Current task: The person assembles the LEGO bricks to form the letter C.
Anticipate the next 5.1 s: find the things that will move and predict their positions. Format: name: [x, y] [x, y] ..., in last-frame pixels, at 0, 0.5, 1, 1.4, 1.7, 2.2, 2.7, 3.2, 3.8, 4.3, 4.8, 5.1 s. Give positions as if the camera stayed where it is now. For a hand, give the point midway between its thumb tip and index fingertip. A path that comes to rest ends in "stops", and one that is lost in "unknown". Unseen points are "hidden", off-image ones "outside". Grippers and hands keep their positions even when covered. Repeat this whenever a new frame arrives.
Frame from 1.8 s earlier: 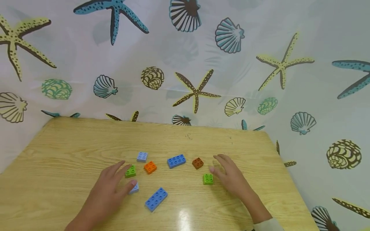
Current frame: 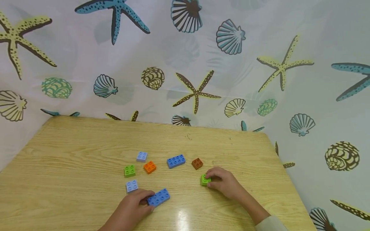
long blue brick: [158, 198] [163, 196] [167, 194] [171, 192] stops
green square brick: [205, 180] [200, 183] [193, 186] [188, 187] [185, 188] stops
light blue square brick: [132, 187] [132, 187] [132, 187] [132, 187] [132, 187] [132, 187] [132, 187] [132, 187] [132, 187] [132, 185] [141, 186] [152, 188]
left hand: [150, 193] [153, 190] [158, 187] [161, 185] [161, 185] [162, 184] [162, 184] [153, 178] [132, 178] [131, 179] [139, 179] [148, 180]
right hand: [194, 175] [189, 176] [184, 179] [179, 181] [175, 182] stops

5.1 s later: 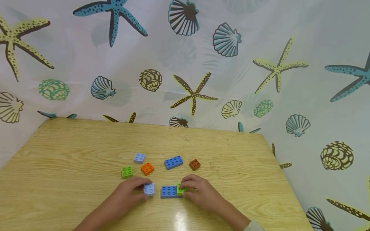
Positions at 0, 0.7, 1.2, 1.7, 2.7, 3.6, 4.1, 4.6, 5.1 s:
light blue square brick: [149, 189] [160, 189] [162, 189] [162, 189] [162, 192] stops
green square brick: [127, 172] [127, 172] [127, 172] [127, 172] [127, 172] [127, 171] [129, 173] [143, 178] [156, 183]
left hand: [146, 182] [156, 181] [158, 181] [158, 181] [140, 173] [127, 165] [128, 167] [141, 171] [153, 176]

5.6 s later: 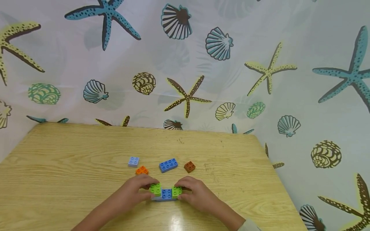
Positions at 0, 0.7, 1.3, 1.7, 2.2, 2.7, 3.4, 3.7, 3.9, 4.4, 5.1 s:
orange square brick: [142, 171] [142, 171] [142, 171] [142, 171] [142, 171] [143, 171] [143, 173] [148, 177] [150, 180] [153, 184] [157, 187]
left hand: [152, 182] [153, 183] [144, 175] [137, 166] [138, 166] [138, 166] [139, 167] [143, 170] [145, 171] [150, 176] [153, 178]

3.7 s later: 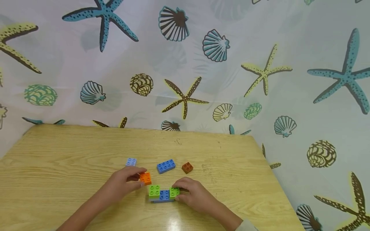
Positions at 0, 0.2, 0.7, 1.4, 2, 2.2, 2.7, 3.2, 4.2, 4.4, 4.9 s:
orange square brick: [146, 178] [148, 181] [151, 186] [154, 188] [154, 189] stops
light blue square brick: [131, 162] [131, 162] [131, 162] [131, 162] [131, 162] [131, 162] [131, 162] [131, 162] [132, 164] [132, 165] [137, 170]
left hand: [141, 171] [143, 172] [147, 177] [150, 180] [151, 180] [150, 180] [131, 160] [130, 155] [130, 157] [131, 158] [134, 162]

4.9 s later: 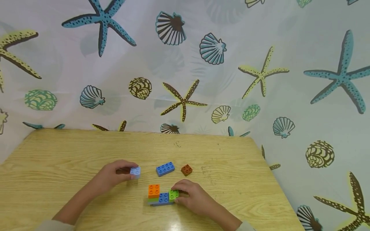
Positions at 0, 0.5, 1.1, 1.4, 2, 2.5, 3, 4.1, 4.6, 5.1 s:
light blue square brick: [135, 172] [142, 177] [151, 185] [153, 186] stops
left hand: [133, 165] [140, 170] [148, 176] [149, 178] [151, 178] [151, 179] [147, 177] stops
right hand: [164, 187] [164, 187] [164, 187] [164, 187] [164, 187] [164, 187] [154, 177] [150, 179] [161, 166] [162, 165]

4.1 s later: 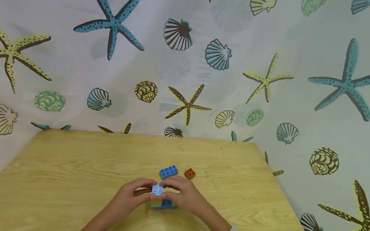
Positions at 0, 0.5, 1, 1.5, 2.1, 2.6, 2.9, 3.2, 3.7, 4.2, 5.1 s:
long blue brick: [169, 172] [169, 172] [169, 172] [169, 172] [169, 172] [170, 175] [170, 180] [170, 185] stops
right hand: [154, 181] [164, 169] [166, 167] [163, 167] [163, 167] [164, 170] [165, 175] [165, 179] stops

